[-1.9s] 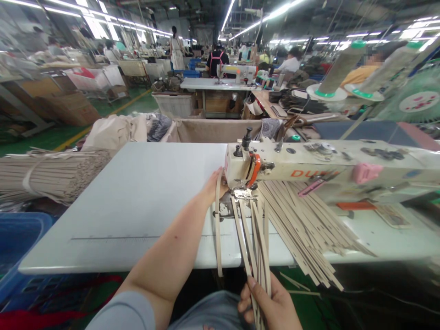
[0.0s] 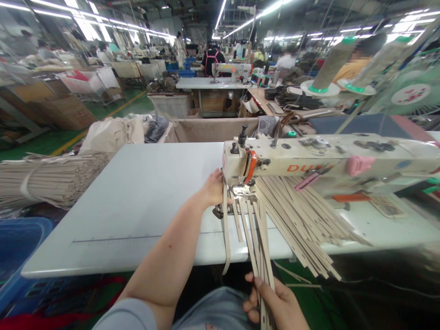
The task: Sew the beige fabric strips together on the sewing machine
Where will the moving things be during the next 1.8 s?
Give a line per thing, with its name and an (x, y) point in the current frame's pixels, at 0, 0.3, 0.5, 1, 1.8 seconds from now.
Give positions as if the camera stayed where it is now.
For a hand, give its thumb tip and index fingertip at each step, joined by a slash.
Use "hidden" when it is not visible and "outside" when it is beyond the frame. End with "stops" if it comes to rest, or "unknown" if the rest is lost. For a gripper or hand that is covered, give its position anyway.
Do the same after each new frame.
right hand: (255, 271)/(246, 278) (255, 272)/(246, 270) (254, 271)/(247, 269) (253, 270)/(247, 269) (248, 266)/(243, 264)

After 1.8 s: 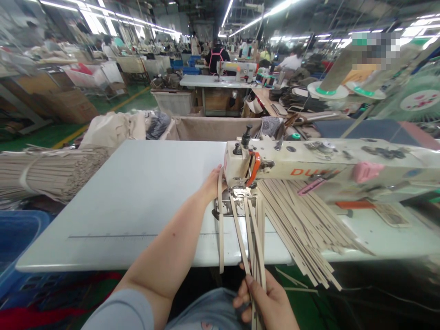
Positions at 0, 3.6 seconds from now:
right hand: (246, 271)/(240, 267) (255, 277)/(248, 276)

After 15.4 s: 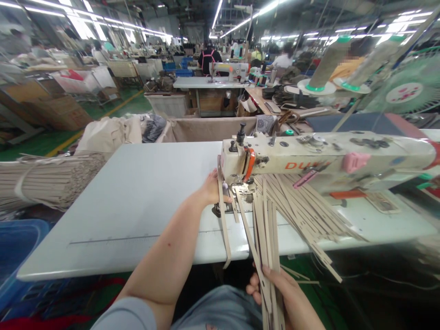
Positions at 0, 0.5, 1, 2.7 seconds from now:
bundle of beige fabric strips: (268, 259) (268, 257) (268, 255) (261, 249)
right hand: (256, 262)/(255, 270) (255, 262)/(254, 271) (254, 270)/(254, 268) (247, 254)/(246, 259)

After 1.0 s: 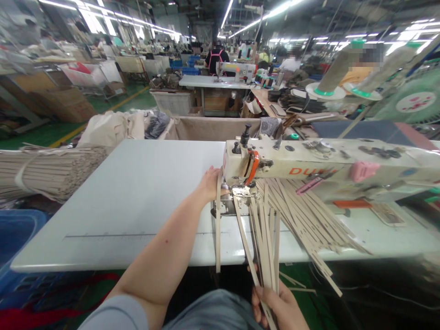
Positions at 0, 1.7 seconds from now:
bundle of beige fabric strips: (266, 261) (259, 255)
left hand: (226, 192)/(226, 176) (223, 182)/(228, 178)
right hand: (251, 276)/(251, 273) (245, 260)/(243, 264)

